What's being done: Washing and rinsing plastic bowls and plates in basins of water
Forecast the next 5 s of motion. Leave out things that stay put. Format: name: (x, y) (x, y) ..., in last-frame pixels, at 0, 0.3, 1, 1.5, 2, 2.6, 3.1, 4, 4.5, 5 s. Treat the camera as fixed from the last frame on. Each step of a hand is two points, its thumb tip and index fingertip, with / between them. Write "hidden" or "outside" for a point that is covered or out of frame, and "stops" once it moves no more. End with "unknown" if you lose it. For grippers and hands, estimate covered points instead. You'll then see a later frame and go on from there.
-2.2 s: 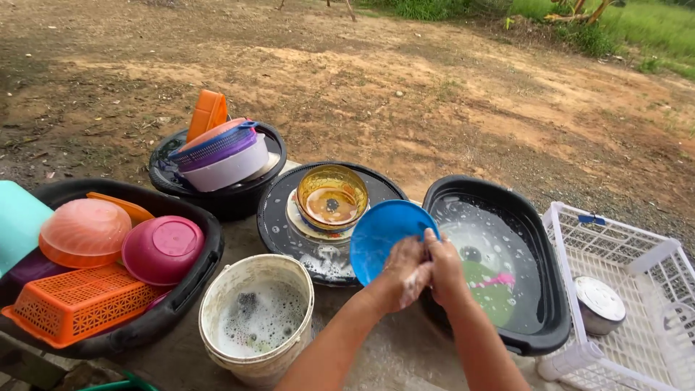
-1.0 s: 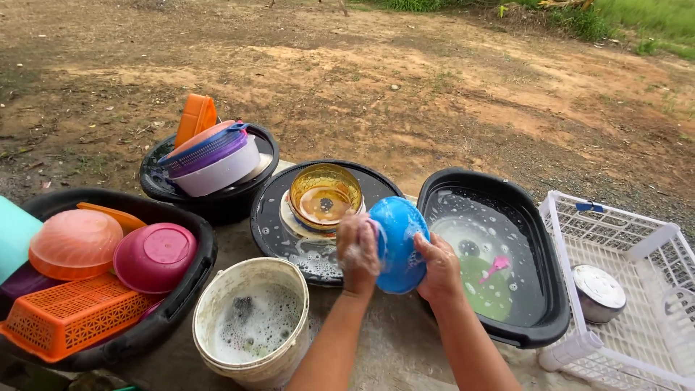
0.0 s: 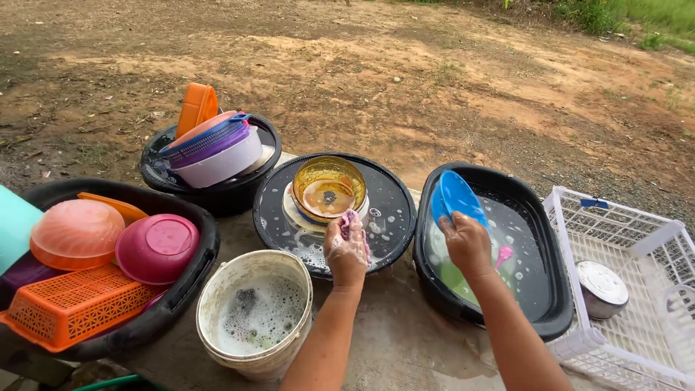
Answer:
blue plastic bowl: (457, 204) (477, 236) (463, 249) (468, 273) (463, 235) (465, 262) (490, 239) (465, 258) (487, 250) (368, 188)
pink dishcloth: (350, 225) (303, 236) (257, 299) stops
left hand: (361, 218)/(359, 221) (308, 235)/(303, 230) (376, 242)/(373, 245) (459, 242)/(454, 243) (491, 266)/(485, 254) (454, 261)/(449, 252) (466, 249)/(468, 252) (465, 288)/(465, 279) (470, 216)/(469, 231) (320, 159)/(331, 167)
right hand: (439, 221)/(448, 226) (449, 261)/(448, 250) (441, 267)/(443, 267) (474, 261)/(484, 260) (480, 234)/(489, 237) (480, 269)/(487, 270) (515, 229)/(520, 239) (490, 264)/(499, 270) (508, 228)/(504, 245) (478, 257)/(488, 259)

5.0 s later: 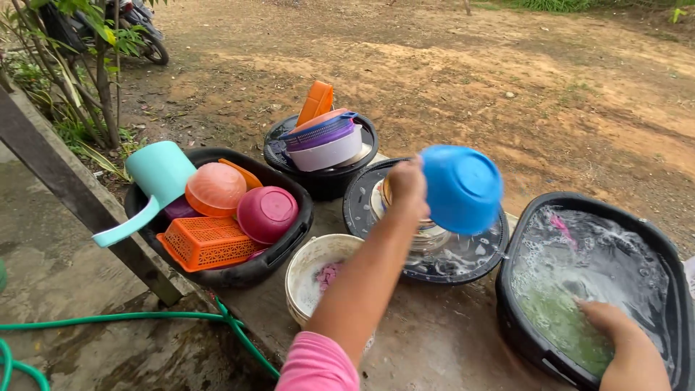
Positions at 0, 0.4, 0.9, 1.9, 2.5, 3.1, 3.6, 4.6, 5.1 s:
blue plastic bowl: (459, 189) (239, 162) (253, 164) (241, 161) (235, 161) stops
green plastic lid: (566, 326) (566, 326) (566, 326) (566, 326) (566, 326) (566, 326) (553, 309) (565, 271) (554, 300)
left hand: (416, 158)/(424, 167) (192, 159)/(201, 164) (227, 160)/(212, 155) (224, 169)/(223, 151) (228, 166)/(233, 149) (351, 165)/(349, 147) (539, 291)/(535, 287) (594, 269)/(568, 246) (559, 320)/(549, 295)
right hand: (570, 296)/(583, 303) (558, 260)/(558, 274) (269, 169)/(271, 149) (255, 192)/(257, 167) (252, 202)/(255, 186) (434, 193)/(440, 178) (537, 303)/(543, 303) (580, 271)/(579, 276) (571, 326)/(576, 327)

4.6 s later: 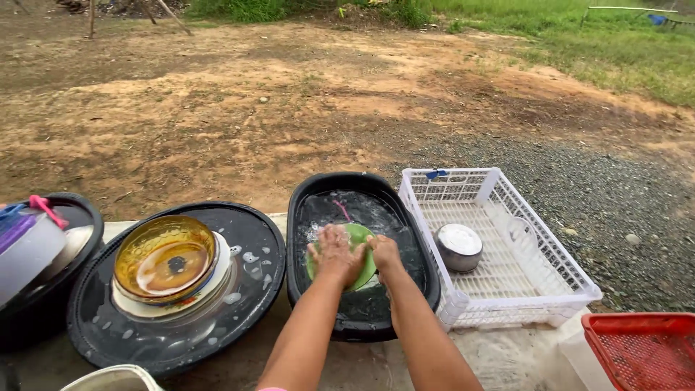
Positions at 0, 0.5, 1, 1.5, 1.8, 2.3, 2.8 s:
green plastic lid: (347, 255) (361, 270) (363, 239) (362, 268) (343, 261) (254, 232) outside
left hand: (363, 241)/(341, 230) (369, 286)/(356, 269) (363, 238)/(354, 242) (337, 252)/(329, 254) (336, 247)/(330, 247) (256, 217)/(249, 185) outside
right hand: (365, 235)/(367, 238) (385, 273)/(388, 271) (390, 232)/(390, 245) (324, 256)/(323, 243) (338, 253)/(344, 253) (368, 266)/(372, 260) (298, 259)/(310, 258)

